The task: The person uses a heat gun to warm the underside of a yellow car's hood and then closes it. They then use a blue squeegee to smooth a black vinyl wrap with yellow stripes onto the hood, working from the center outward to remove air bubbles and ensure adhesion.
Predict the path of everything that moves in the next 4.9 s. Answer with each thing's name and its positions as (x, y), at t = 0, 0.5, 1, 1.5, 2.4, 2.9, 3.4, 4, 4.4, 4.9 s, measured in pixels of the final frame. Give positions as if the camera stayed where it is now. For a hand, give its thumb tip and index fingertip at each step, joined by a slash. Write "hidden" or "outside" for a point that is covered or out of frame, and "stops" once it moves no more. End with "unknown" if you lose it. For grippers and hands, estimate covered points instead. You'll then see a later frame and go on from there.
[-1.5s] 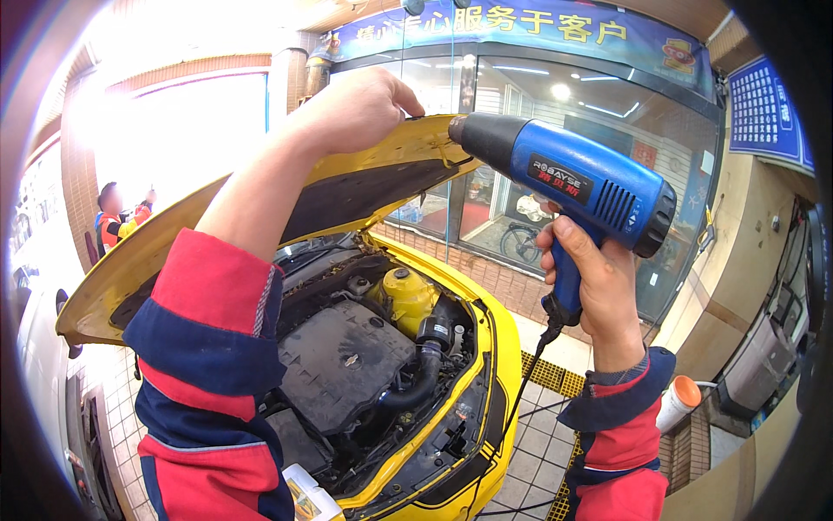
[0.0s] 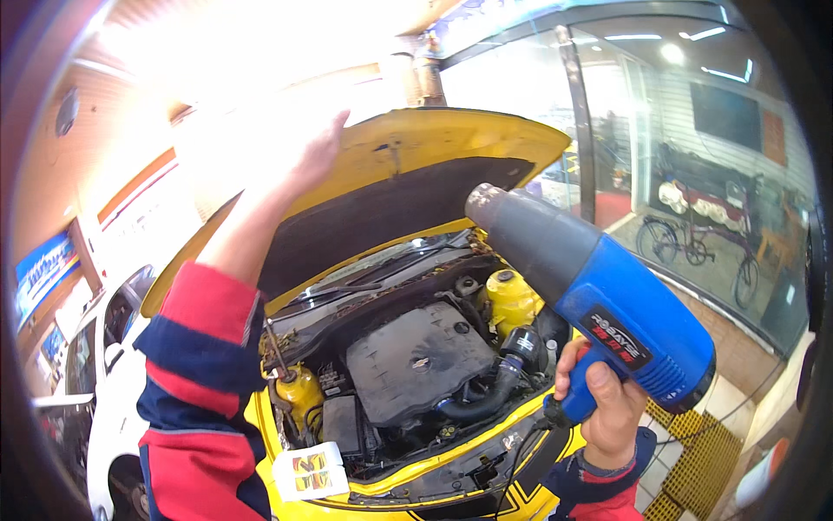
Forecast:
blue and black heat gun: (601, 297) (614, 290) (613, 326) (562, 322) (484, 273) (384, 240) (369, 246) (353, 248) (343, 251) (322, 261)
left hand: (331, 125)/(333, 104) (341, 130)/(315, 108) (364, 163)/(328, 104) (332, 129)/(334, 129) outside (182, 323)/(187, 310) (239, 198)/(246, 191) (232, 198)/(244, 194) (229, 201)/(240, 195) (226, 206)/(240, 192)
right hand: (593, 361)/(580, 331) (607, 345)/(589, 321) (610, 378)/(591, 356) (560, 386)/(543, 354) (463, 343)/(479, 308) (365, 309)/(372, 297) (348, 309)/(358, 299) (333, 312)/(350, 299) (325, 314)/(344, 300) (312, 326)/(323, 306)

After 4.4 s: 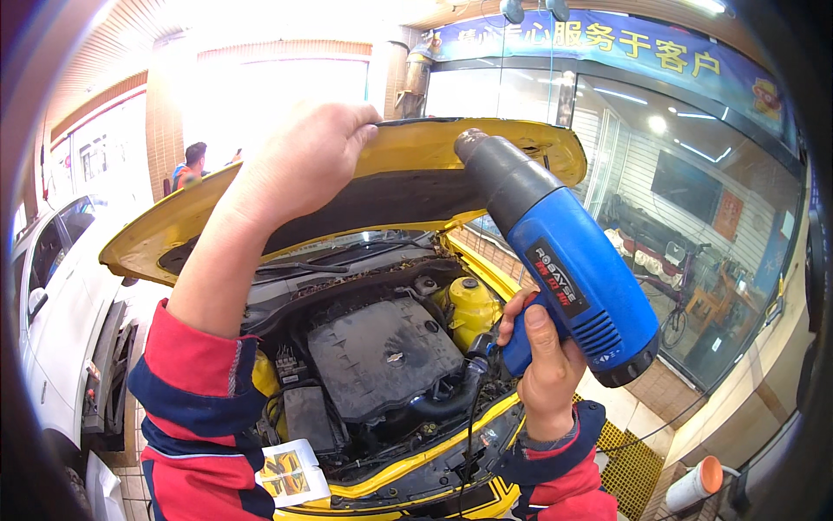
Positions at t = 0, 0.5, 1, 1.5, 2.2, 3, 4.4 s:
blue and black heat gun: (562, 250) (536, 252) (558, 250) (561, 250) (566, 250) (580, 281) (583, 326)
left hand: (369, 128)/(368, 128) (350, 131)/(361, 123) (353, 130)/(368, 123) (348, 133)/(365, 127) (428, 106)/(409, 118) (436, 128)/(411, 138) (444, 114)/(431, 116)
right hand: (532, 306)/(523, 293) (509, 317)/(503, 296) (528, 305)/(521, 288) (533, 304)/(528, 286) (538, 305)/(526, 296) (557, 324)/(546, 310) (570, 371)/(557, 360)

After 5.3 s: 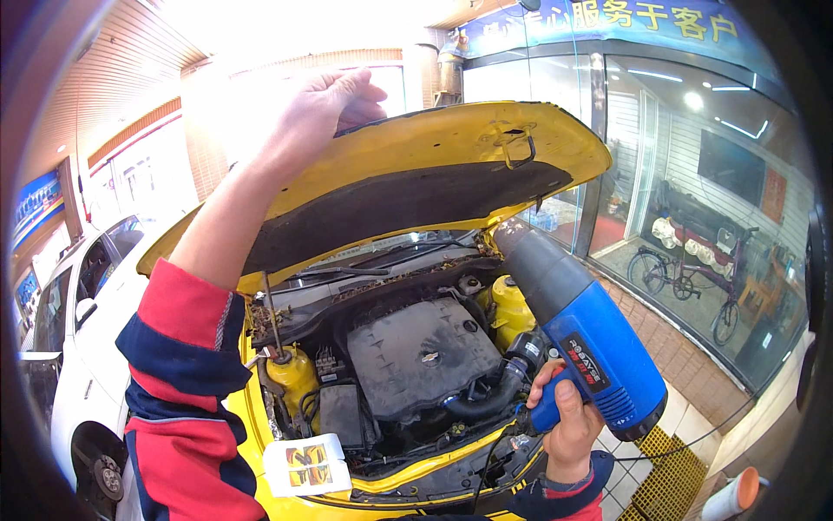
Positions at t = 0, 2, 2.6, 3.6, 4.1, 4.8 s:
blue and black heat gun: (586, 326) (661, 391) (591, 450) outside outside outside
right hand: (562, 380)/(555, 362) (655, 420)/(649, 410) (581, 477)/(577, 479) outside outside outside

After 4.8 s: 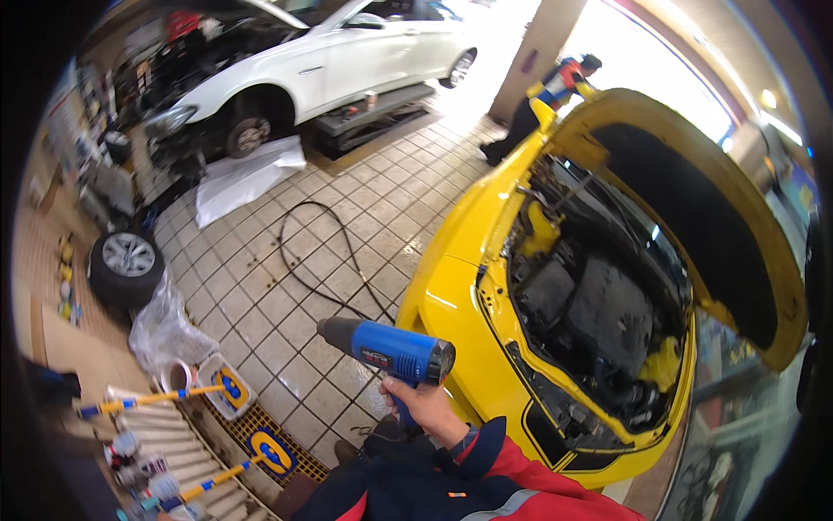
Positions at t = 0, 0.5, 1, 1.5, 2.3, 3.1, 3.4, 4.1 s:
blue and black heat gun: (388, 349) (530, 329) (508, 376) (471, 371) (165, 444) (194, 502) outside outside
metal ratchet wrench: (527, 191) (527, 191) (543, 190) (505, 218) (276, 496) outside outside hidden
left hand: (186, 519)/(173, 514) (405, 282)/(400, 282) (519, 199)/(521, 196) (485, 234)/(483, 236) (300, 480)/(301, 474) outside outside (362, 416)/(363, 412)
right hand: (385, 381)/(385, 376) (514, 346)/(510, 351) (484, 364)/(480, 369) (446, 347)/(446, 355) (173, 425)/(182, 419) (204, 497)/(206, 488) (220, 519)/(221, 509) outside

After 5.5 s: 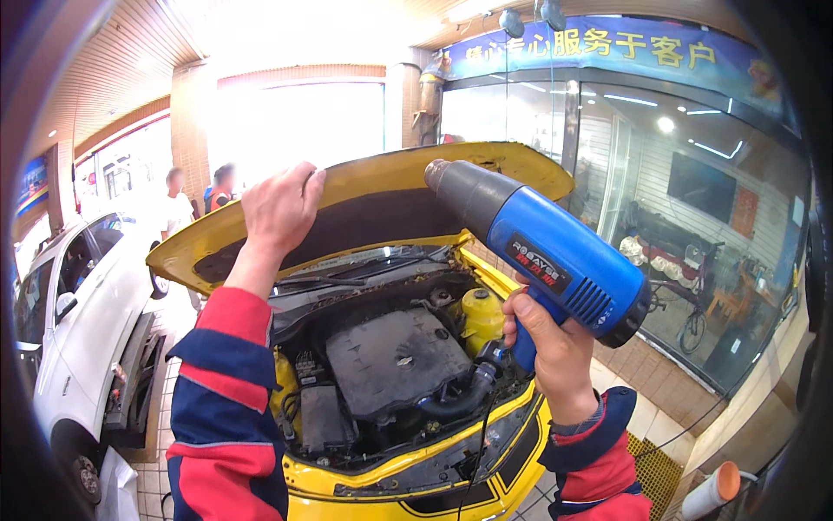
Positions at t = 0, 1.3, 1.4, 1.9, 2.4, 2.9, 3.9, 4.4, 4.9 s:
blue and black heat gun: (544, 244) (487, 232) (486, 232) (455, 235) (460, 235) (485, 235) (466, 234) (456, 238) (451, 249)
right hand: (520, 296)/(519, 285) (450, 279)/(469, 262) (448, 279)/(468, 262) (422, 286)/(429, 282) (426, 284)/(434, 280) (451, 280)/(457, 275) (432, 286)/(438, 281) (423, 289)/(430, 283) (419, 296)/(427, 289)

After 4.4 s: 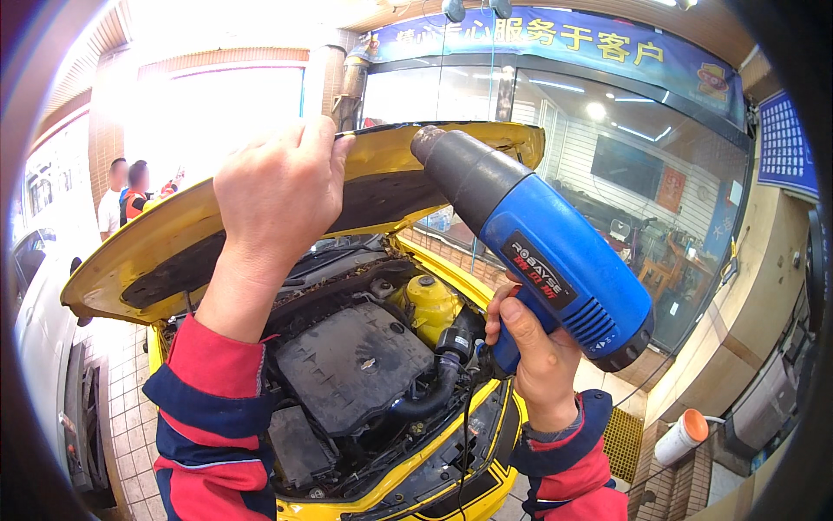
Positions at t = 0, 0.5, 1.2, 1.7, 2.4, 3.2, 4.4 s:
blue and black heat gun: (539, 240) (524, 251) (541, 393) (566, 390) (581, 399) (584, 264) (576, 247)
left hand: (344, 137)/(321, 144) (345, 141)/(320, 148) (391, 118)/(350, 141) (374, 83)/(359, 110) (402, 132)/(388, 126) (360, 88)/(340, 113) (385, 108)/(360, 129)
right hand: (508, 301)/(501, 291) (493, 309)/(490, 297) (529, 432)/(524, 428) (554, 427)/(551, 418) (568, 435)/(566, 428) (561, 327)/(555, 294) (538, 291)/(544, 270)

